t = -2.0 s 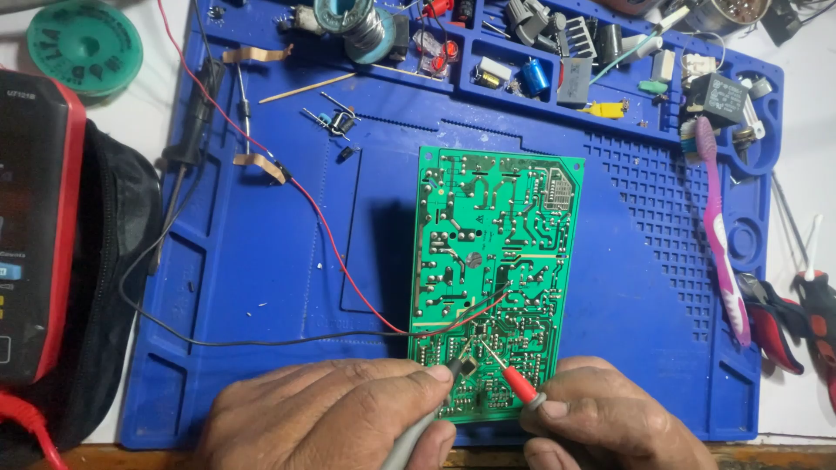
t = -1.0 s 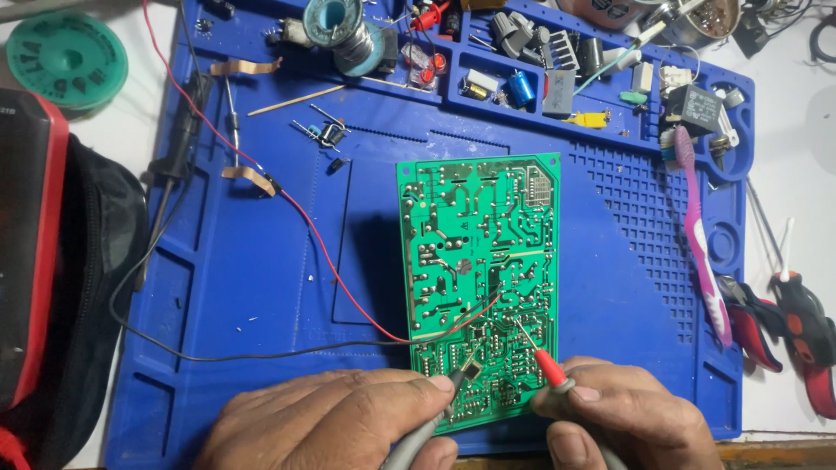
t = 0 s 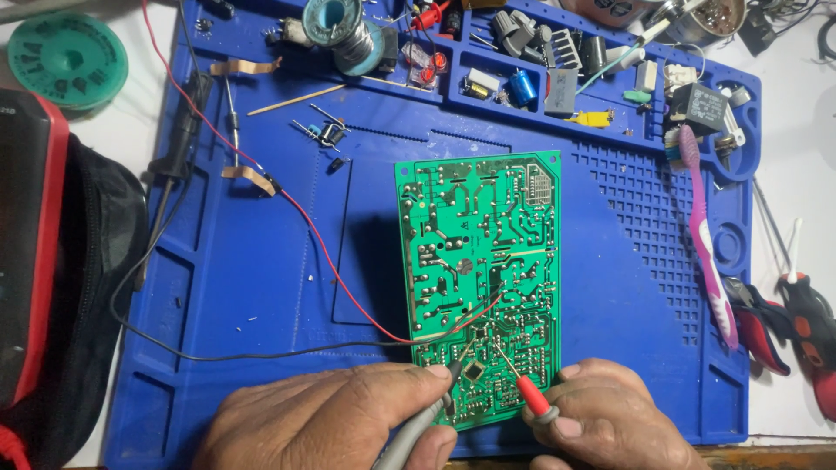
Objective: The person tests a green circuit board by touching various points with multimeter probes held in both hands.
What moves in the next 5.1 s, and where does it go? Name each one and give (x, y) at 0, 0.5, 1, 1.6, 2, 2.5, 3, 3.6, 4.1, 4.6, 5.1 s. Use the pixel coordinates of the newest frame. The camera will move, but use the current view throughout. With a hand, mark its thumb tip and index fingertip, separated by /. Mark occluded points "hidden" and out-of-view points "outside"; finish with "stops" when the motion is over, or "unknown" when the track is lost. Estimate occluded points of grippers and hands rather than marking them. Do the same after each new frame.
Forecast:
red multimeter probe: (534, 397) (535, 397) (533, 397) (528, 384) (525, 379) (527, 380) (530, 363) stops
left hand: (445, 412)/(441, 372) (445, 408)/(440, 372) (441, 402)/(439, 377) (425, 405)/(427, 384) (426, 402)/(430, 383) (428, 403)/(431, 380) stops
right hand: (536, 464)/(556, 421) (540, 464)/(561, 423) (536, 460)/(554, 420) (534, 434)/(566, 398) (531, 422)/(561, 394) (532, 423)/(557, 391) (539, 402)/(566, 382) stops

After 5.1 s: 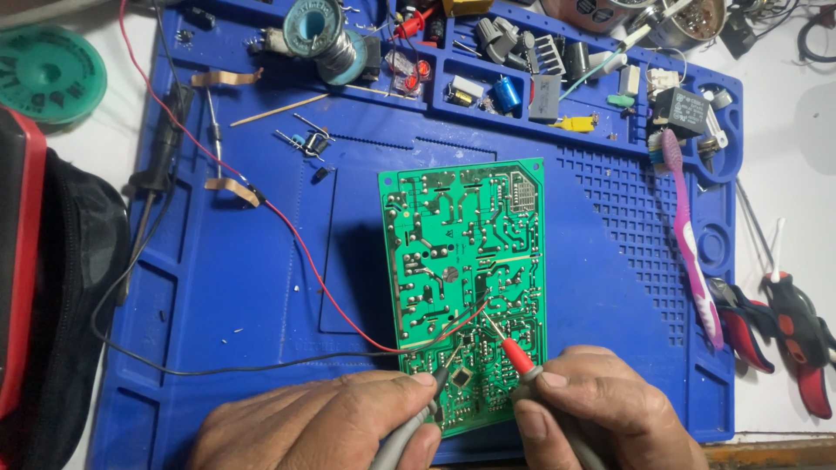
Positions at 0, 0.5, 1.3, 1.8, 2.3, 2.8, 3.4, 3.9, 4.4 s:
right hand: (529, 396)/(554, 383) (531, 408)/(559, 368) (538, 403)/(559, 384) (538, 404)/(564, 386) (537, 403)/(559, 384) (535, 403)/(552, 381) (534, 402)/(552, 383) (537, 405)/(559, 381) (511, 406)/(528, 368)

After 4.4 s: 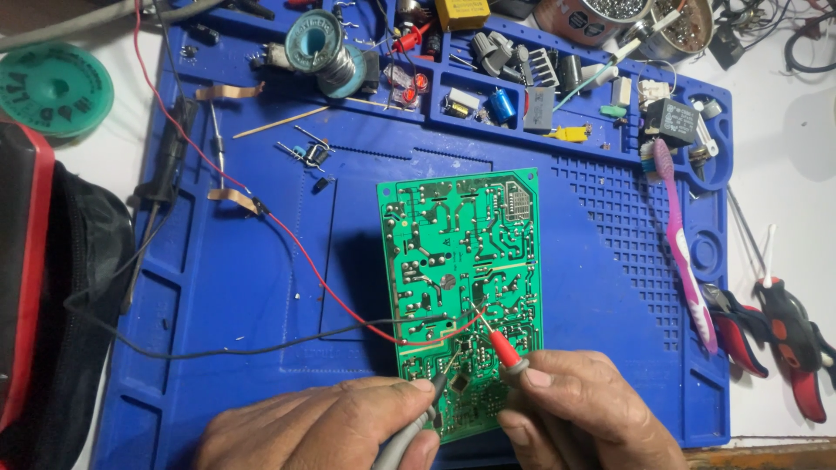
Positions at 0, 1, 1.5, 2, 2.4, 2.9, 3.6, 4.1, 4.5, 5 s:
red multimeter probe: (507, 352) (521, 348) (525, 348) (521, 365) (523, 363) (524, 372) (522, 389) (515, 391) (516, 389) (526, 393)
right hand: (508, 409)/(524, 370) (536, 405)/(554, 370) (538, 403)/(554, 369) (537, 412)/(553, 383) (539, 408)/(554, 381) (543, 430)/(560, 394) (542, 443)/(555, 408) (537, 448)/(549, 408) (536, 441)/(551, 405) (544, 422)/(551, 406)

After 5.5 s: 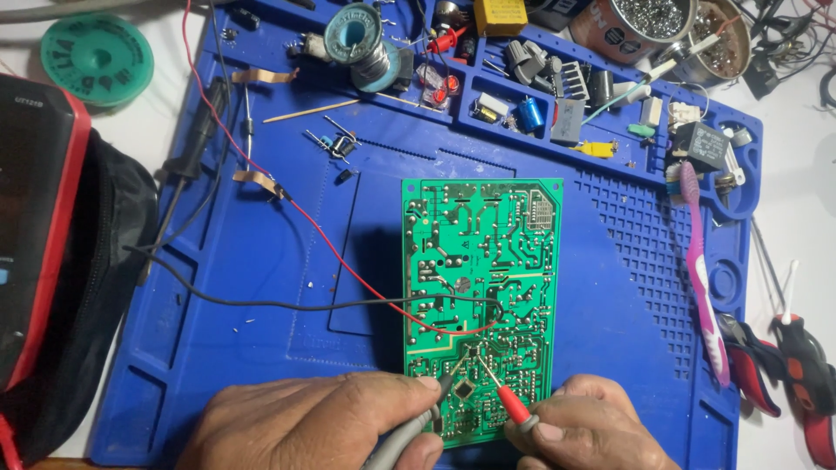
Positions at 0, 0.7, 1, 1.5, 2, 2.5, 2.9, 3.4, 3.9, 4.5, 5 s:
grey multimeter probe with black tip: (406, 436) (407, 431) (406, 426) stops
left hand: (431, 425)/(427, 388) (434, 415)/(432, 380) stops
right hand: (526, 422)/(536, 445) (530, 467)/(555, 405) (543, 438)/(556, 416) (538, 440)/(555, 421) (535, 429)/(568, 427) (542, 435)/(563, 415) (528, 432)/(570, 442) (531, 434)/(563, 456) (524, 434)/(565, 468) (526, 442)/(573, 458) (527, 446)/(576, 463)

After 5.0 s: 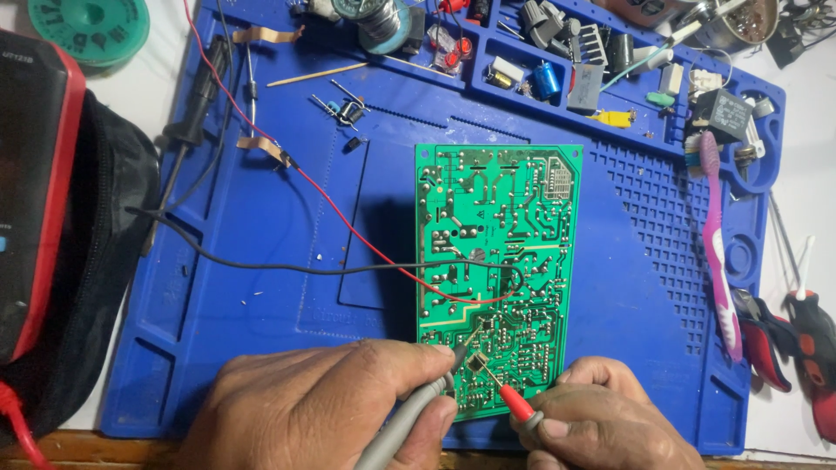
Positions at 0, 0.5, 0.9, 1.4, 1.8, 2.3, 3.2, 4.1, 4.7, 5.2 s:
red multimeter probe: (519, 405) (518, 406) (516, 405) (513, 392) (512, 390) (510, 390) (514, 389) (512, 384) (526, 385) (536, 386)
grey multimeter probe with black tip: (413, 409) (414, 409) (414, 408) (413, 410) (414, 411) (412, 411) (410, 410) (393, 421) (487, 426) (545, 429)
left hand: (435, 395)/(439, 359) (439, 396)/(439, 359) (440, 397)/(439, 359) (439, 396)/(440, 362) (439, 397)/(440, 364) (439, 397)/(438, 362) (438, 398)/(436, 362) (421, 405)/(422, 371) (582, 463)/(602, 425) (572, 436)/(581, 416)
right hand: (530, 429)/(580, 446) (530, 431)/(576, 445) (535, 429)/(582, 439) (535, 416)/(568, 408) (533, 419)/(564, 433) (523, 414)/outside (523, 406)/outside (520, 443)/(522, 383) (606, 399)/(642, 412) unknown

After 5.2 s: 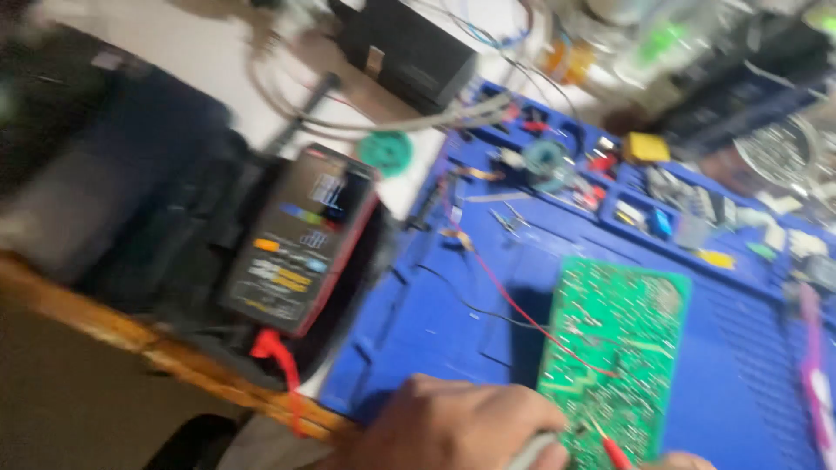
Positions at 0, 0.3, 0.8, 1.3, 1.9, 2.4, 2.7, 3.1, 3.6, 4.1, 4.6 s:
grey multimeter probe with black tip: (532, 450) (426, 443) (434, 434) (435, 434) (434, 426) stops
left hand: (557, 458)/(566, 438) (458, 428)/(463, 397) (466, 421)/(458, 382) (466, 417)/(455, 383) (463, 415)/(460, 374) stops

